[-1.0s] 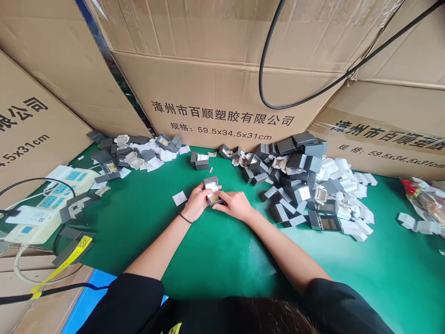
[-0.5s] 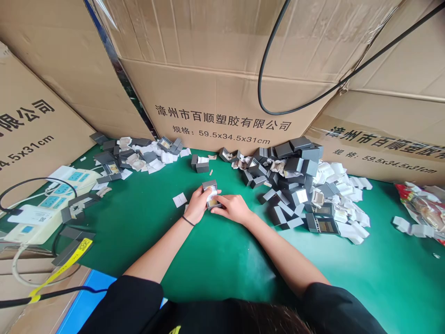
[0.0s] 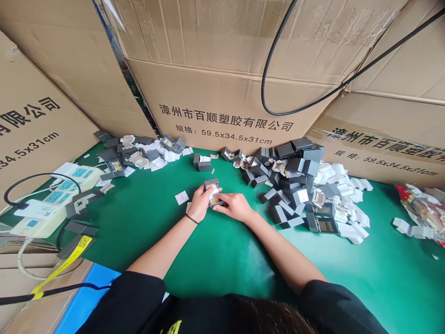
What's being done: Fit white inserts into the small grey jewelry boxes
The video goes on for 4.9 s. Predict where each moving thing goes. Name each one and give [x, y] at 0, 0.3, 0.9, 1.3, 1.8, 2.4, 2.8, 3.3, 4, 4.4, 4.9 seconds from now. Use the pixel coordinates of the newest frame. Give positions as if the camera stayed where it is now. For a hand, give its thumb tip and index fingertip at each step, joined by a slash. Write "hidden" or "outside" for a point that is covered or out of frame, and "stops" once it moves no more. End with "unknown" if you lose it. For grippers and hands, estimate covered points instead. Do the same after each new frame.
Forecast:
small grey hinged jewelry box: [213, 191] [212, 191] [158, 174] [166, 176] [208, 182] [214, 187] [216, 187] stops
white square insert: [181, 198] [181, 198] [181, 198] [191, 190] [232, 177] [223, 177] [216, 183] [216, 184] [218, 185] [218, 185] [215, 183]
left hand: [215, 186]/[215, 184] [214, 187]/[214, 184] [155, 169]/[154, 164] [164, 170]/[167, 168] [201, 179]/[209, 174] [209, 183]/[216, 182] [211, 184]/[216, 184] [211, 185]/[216, 185] [213, 186]/[219, 184] [213, 187]/[218, 185] [210, 186]/[216, 182]
right hand: [213, 209]/[216, 199] [212, 208]/[213, 198] [194, 195]/[191, 189] [192, 194]/[192, 190] [232, 175]/[235, 172] [230, 177]/[227, 175] [224, 183]/[217, 181] [224, 186]/[216, 181] [223, 185]/[219, 182] [223, 186]/[220, 184] [220, 190]/[214, 182]

